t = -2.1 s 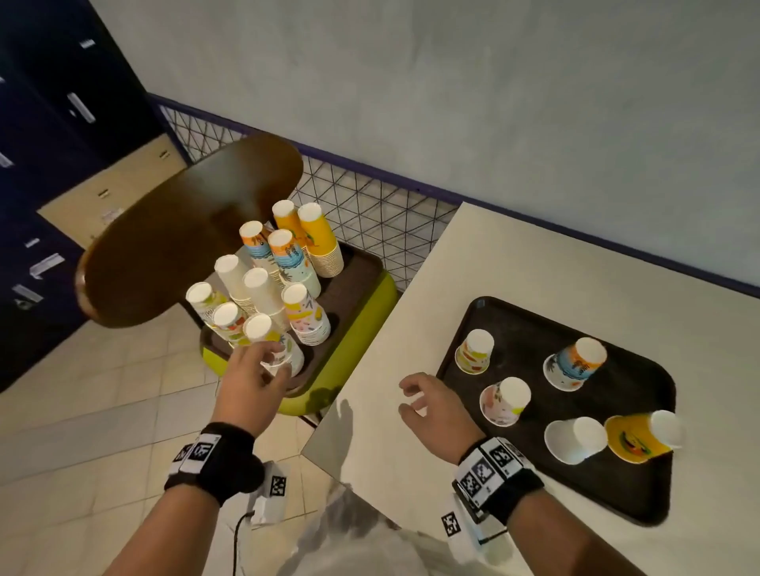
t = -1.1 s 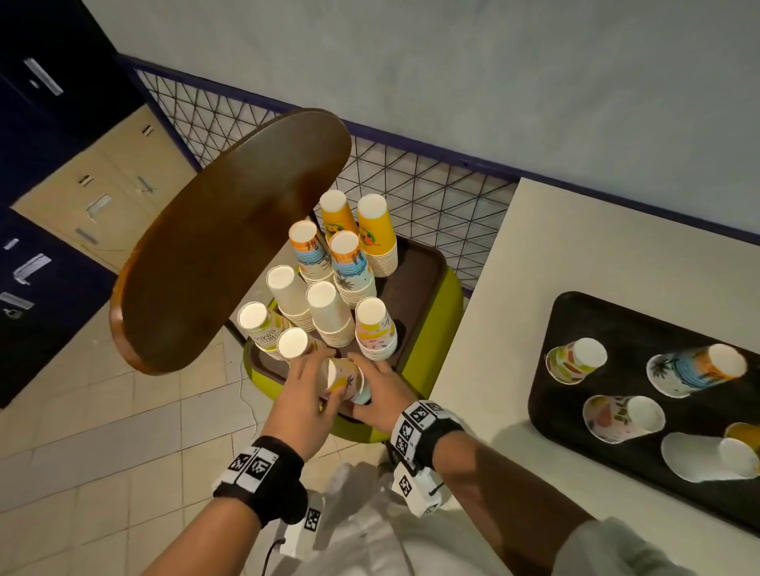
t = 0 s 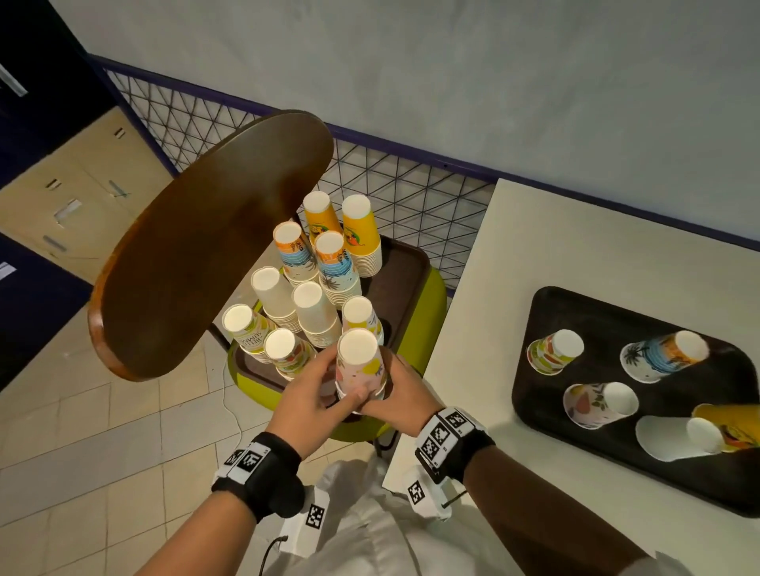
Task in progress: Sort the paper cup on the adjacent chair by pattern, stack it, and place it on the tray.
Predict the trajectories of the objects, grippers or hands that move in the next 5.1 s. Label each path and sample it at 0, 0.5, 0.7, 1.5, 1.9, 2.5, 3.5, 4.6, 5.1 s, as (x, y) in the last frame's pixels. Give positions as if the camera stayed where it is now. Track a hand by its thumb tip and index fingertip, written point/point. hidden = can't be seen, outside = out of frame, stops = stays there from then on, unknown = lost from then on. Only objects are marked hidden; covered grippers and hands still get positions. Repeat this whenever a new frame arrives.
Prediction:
pink fruit-pattern cup stack: (360, 366) (462, 348) (547, 353) (628, 395) (608, 402) stops
pink and yellow fruit-pattern cup stack: (362, 318) (362, 318) (362, 318) (362, 318) (362, 318) (369, 329) (363, 314) (744, 365) (646, 383)
left hand: (366, 390)/(349, 342) (468, 384)/(462, 331) (562, 397)/(554, 329) (649, 414)/(668, 388) (562, 366)/(569, 327) (366, 328)/(360, 293) (357, 306)/(355, 288) outside (668, 396)/(702, 354)
right hand: (353, 404)/(362, 348) (438, 395)/(457, 341) (525, 403)/(548, 353) (605, 420)/(632, 389) (563, 439)/(570, 451) (369, 360)/(387, 315) (362, 343)/(380, 303) (670, 387)/(725, 352) (615, 410)/(655, 402)

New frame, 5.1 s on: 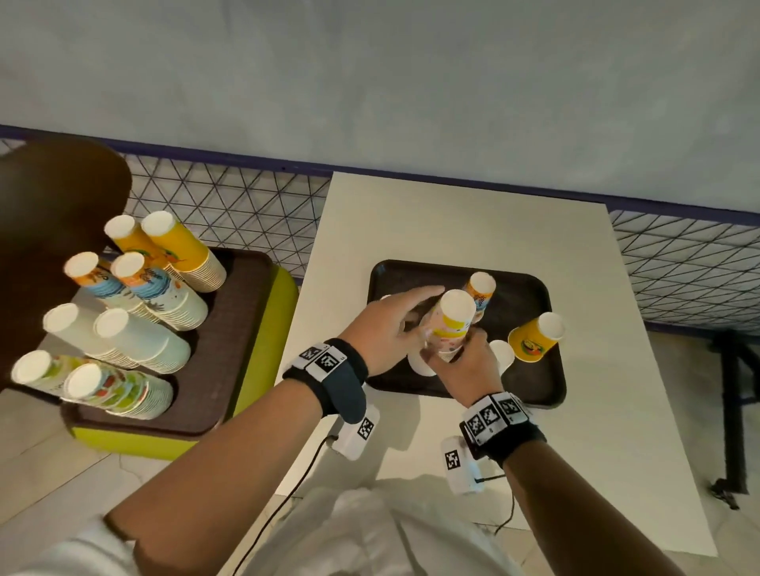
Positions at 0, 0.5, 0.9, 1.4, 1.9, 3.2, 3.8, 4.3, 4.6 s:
pink and yellow fruit-pattern cup stack: (448, 323) (465, 325) stops
green and red fruit-pattern cup stack: (120, 391) (120, 391) (136, 388) (155, 386) (158, 392) (181, 377) (166, 372) (242, 326) (327, 284)
green Hello Summer cup stack: (44, 372) (44, 372) (44, 372) (44, 372) (44, 372) (73, 373) (69, 385) (164, 343) (219, 316)
left hand: (428, 328)/(444, 287) (255, 378)/(259, 357) (126, 403)/(110, 374) (116, 379)/(88, 355) (112, 384)/(94, 357) (109, 375)/(73, 370) (108, 391)/(68, 383) (198, 363)/(168, 332) (252, 343)/(223, 306)
right hand: (421, 353)/(458, 337) (320, 389)/(329, 390) (196, 400)/(201, 375) (142, 413)/(137, 366) (127, 424)/(127, 371) (158, 407)/(177, 370) (157, 407)/(176, 367) (237, 358)/(266, 319) (319, 309)/(352, 283)

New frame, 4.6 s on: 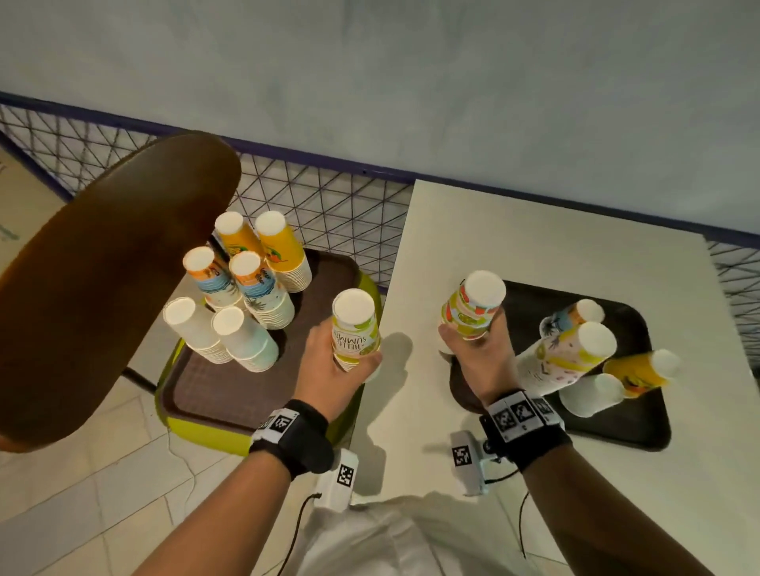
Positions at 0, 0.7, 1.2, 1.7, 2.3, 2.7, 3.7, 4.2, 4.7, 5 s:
green and red fruit-pattern cup stack: (471, 308) (494, 312) (491, 321) (484, 323) stops
green Hello Summer cup stack: (355, 330) (388, 309) (394, 304) (407, 298) (450, 307) hidden hidden (516, 288) stops
left hand: (379, 359)/(355, 318) (406, 342)/(386, 305) (413, 336)/(391, 299) (426, 331)/(407, 297) (414, 336)/(403, 302) unknown
right hand: (439, 328)/(469, 303) (469, 318)/(512, 311) (458, 337)/(494, 341) (408, 356)/(437, 305) (425, 339)/(453, 300) unknown

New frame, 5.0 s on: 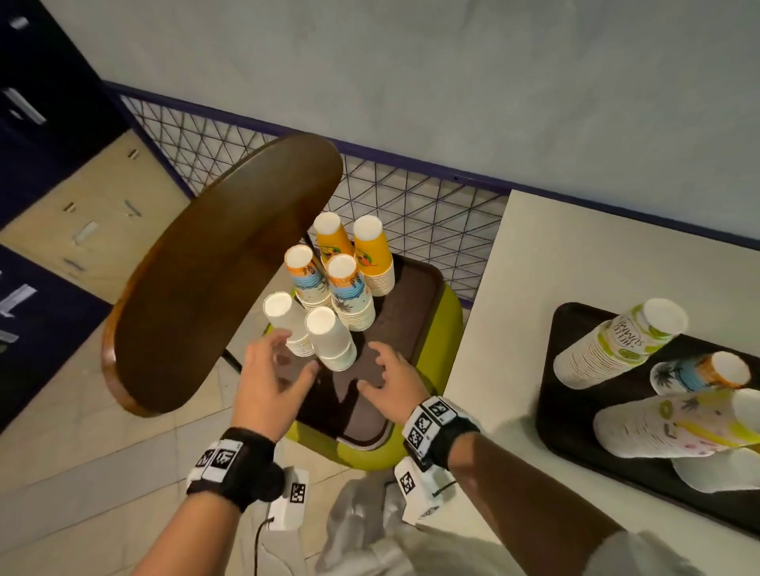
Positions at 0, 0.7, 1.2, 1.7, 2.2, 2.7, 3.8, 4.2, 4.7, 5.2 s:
plain white cup stack: (331, 338) (333, 350) (337, 349) (365, 354) (366, 355) (408, 347) outside outside (754, 459) (740, 466)
plain white cup stack: (290, 322) (290, 322) (290, 322) (290, 321) (298, 325) (323, 359) outside outside outside outside
left hand: (314, 368)/(293, 336) (329, 341)/(319, 307) (306, 337)/(303, 328) (316, 322)/(279, 302) (320, 339)/(288, 310) (348, 369)/(313, 338) outside/(741, 475) outside outside outside
right hand: (359, 384)/(370, 344) (324, 376)/(338, 329) (327, 380)/(346, 336) (345, 380)/(367, 357) (345, 380)/(369, 348) (393, 375)/(413, 339) outside outside (757, 491)/outside outside

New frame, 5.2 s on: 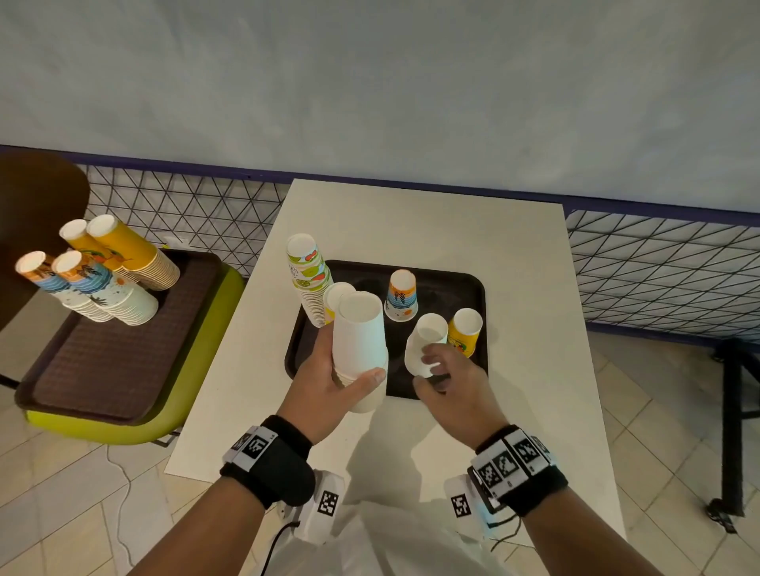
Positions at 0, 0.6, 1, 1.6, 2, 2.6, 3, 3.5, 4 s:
plain white cup stack: (360, 349) (385, 351) (445, 309) (436, 323) (432, 330) (432, 330) (432, 330) (432, 330) hidden
blue and orange beach-pattern cup stack: (104, 287) (104, 287) (104, 287) (104, 287) (104, 287) (104, 287) (104, 287) (114, 289) (120, 310)
left hand: (381, 371)/(355, 316) (388, 365)/(388, 318) (338, 390)/(341, 366) unknown
right hand: (417, 378)/(424, 349) (370, 379)/(388, 323) (424, 339)/(456, 292) unknown

